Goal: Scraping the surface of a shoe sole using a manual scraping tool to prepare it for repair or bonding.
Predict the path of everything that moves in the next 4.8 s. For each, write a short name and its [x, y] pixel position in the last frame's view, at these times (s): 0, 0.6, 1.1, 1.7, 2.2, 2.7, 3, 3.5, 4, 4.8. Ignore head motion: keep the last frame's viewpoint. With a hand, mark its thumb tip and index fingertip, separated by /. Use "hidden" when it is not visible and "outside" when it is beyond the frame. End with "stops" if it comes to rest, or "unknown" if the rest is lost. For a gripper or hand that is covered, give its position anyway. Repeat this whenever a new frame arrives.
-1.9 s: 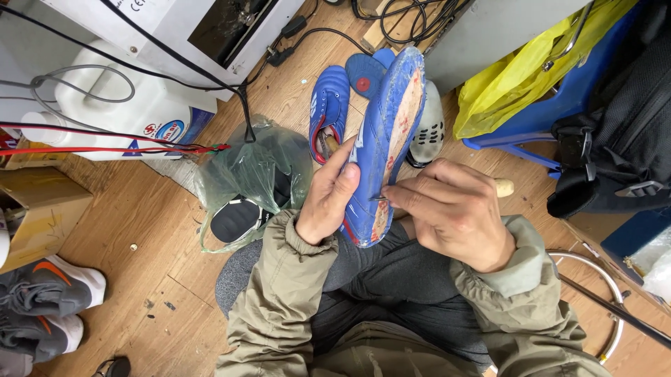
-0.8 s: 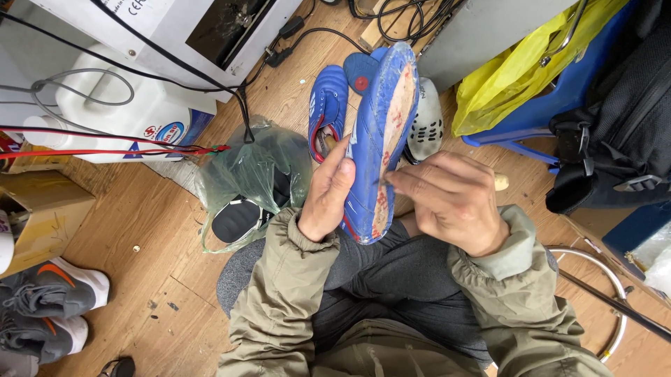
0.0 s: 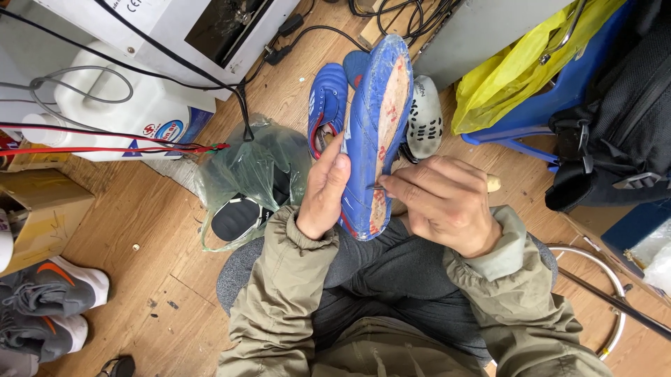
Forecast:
blue shoe with stripped sole: [377, 138] [379, 138] [378, 138] [382, 143] [385, 144] [386, 145] [391, 148] stops
scraper with pale wooden handle: [492, 183] [492, 183] [493, 180] [511, 174] [517, 172] [515, 174] [520, 175] [520, 173] stops
left hand: [343, 157]/[357, 123] [347, 158]/[360, 125] [350, 157]/[358, 124] [362, 161]/[365, 128] [364, 162]/[367, 128] [364, 160]/[371, 130] [369, 162]/[375, 132] stops
right hand: [401, 182]/[382, 181] [405, 182]/[385, 175] [409, 189]/[382, 179] [417, 184]/[390, 174] [425, 178]/[396, 169] [428, 174]/[395, 166] [429, 169]/[396, 159] [426, 169]/[399, 161] [425, 170]/[402, 170] [428, 168]/[401, 168]

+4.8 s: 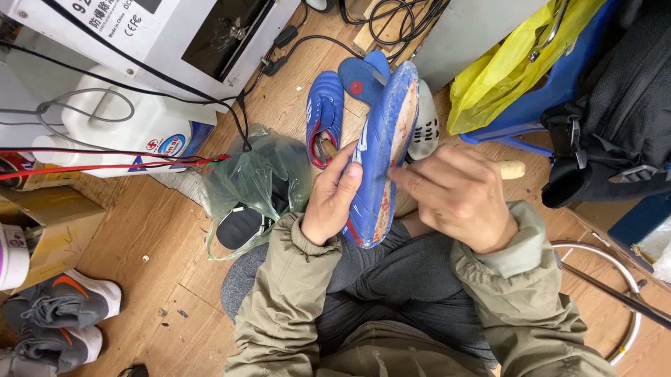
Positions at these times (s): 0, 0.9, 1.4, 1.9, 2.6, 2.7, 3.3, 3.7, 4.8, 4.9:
blue shoe with stripped sole: [383, 155] [383, 155] [388, 161] [391, 162] [394, 165] [393, 165] [395, 170] [381, 190] [373, 206] [374, 208]
scraper with pale wooden handle: [510, 170] [509, 167] [520, 171] [525, 171] [533, 170] [537, 168] [546, 164] [495, 177] stops
left hand: [360, 165]/[369, 138] [360, 165]/[369, 138] [363, 168]/[378, 144] [365, 168]/[384, 145] [371, 174]/[389, 147] [368, 174]/[384, 149] [372, 176]/[388, 149] [394, 210]/[364, 128] [380, 218]/[370, 130] [380, 221]/[372, 134]
right hand: [415, 172]/[391, 173] [419, 175]/[388, 172] [431, 157]/[398, 148] [434, 156]/[403, 146] [444, 139]/[419, 128] [445, 143]/[420, 135] [454, 139]/[425, 129] [412, 167]/[384, 157] [409, 182]/[382, 175] [410, 183]/[383, 173]

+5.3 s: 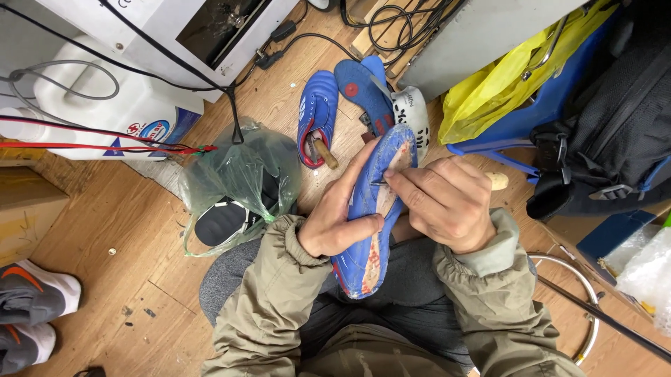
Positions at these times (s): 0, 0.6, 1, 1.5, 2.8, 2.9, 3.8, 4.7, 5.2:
blue shoe with stripped sole: [373, 209] [382, 206] [385, 209] [387, 207] [391, 206] [390, 206] [288, 180] [310, 183] [344, 177]
scraper with pale wooden handle: [496, 181] [503, 183] [508, 183] [507, 182] [525, 192] [517, 192] [351, 145] [361, 185] hidden
awl with brown wooden handle: [325, 153] [325, 153] [325, 153] [325, 153] [325, 153] [325, 153] [325, 153] [407, 184] [369, 189]
left hand: [378, 222]/[377, 135] [385, 220]/[382, 132] [389, 223]/[384, 135] [391, 218]/[388, 130] [399, 229]/[390, 144] [396, 229]/[391, 148] [258, 185]/[282, 147] [266, 173]/[291, 127] [296, 155]/[327, 119]
right hand: [413, 189]/[386, 177] [422, 187]/[393, 173] [429, 189]/[399, 179] [430, 180]/[398, 174] [444, 180]/[411, 164] [436, 180]/[407, 162] [351, 146]/[352, 138] [416, 191]/[397, 169] [385, 199]/[357, 189]

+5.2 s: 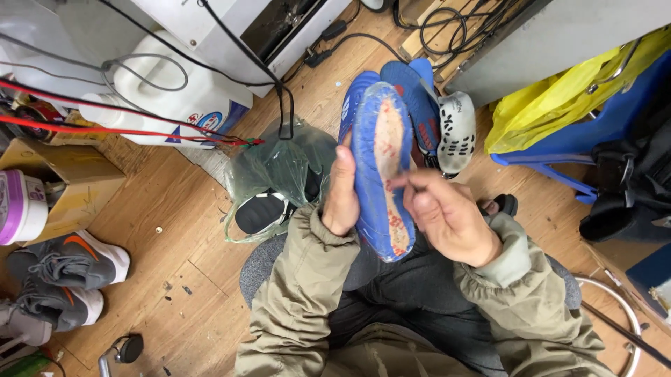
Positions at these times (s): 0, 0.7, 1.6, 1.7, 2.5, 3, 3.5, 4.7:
blue shoe with stripped sole: [383, 171] [428, 148] [427, 152] [429, 152] [424, 161] [423, 162] [426, 162] [421, 189]
awl with brown wooden handle: [407, 184] [437, 180] [427, 181] [428, 180] [431, 179] [433, 179] [432, 178] [560, 163]
left hand: [339, 146]/[370, 115] [398, 129]/[422, 104] [397, 135]/[417, 107] [401, 135]/[420, 101] [392, 136]/[419, 112] [392, 140]/[420, 118] [396, 139]/[423, 116] [413, 140]/[439, 140]
right hand: [425, 192]/[396, 182] [442, 183]/[434, 183] [431, 183]/[421, 194] [434, 183]/[424, 195] [438, 183]/[426, 189] [440, 180]/[429, 189] [436, 178]/[427, 192] [484, 166]/[445, 165]

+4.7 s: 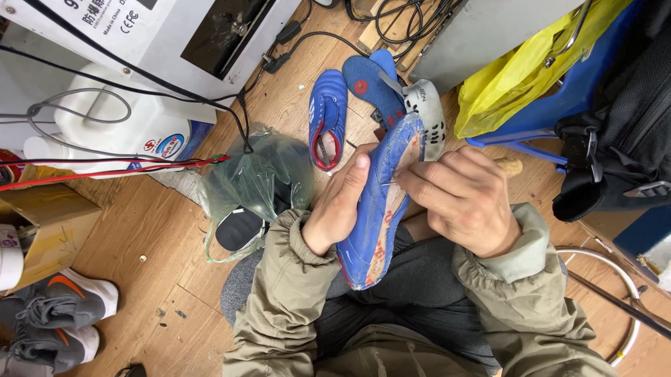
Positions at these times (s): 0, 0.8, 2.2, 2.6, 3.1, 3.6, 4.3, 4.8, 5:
awl with brown wooden handle: [507, 168] [500, 165] [493, 163] [493, 161] [492, 159] [488, 161] [394, 178] stops

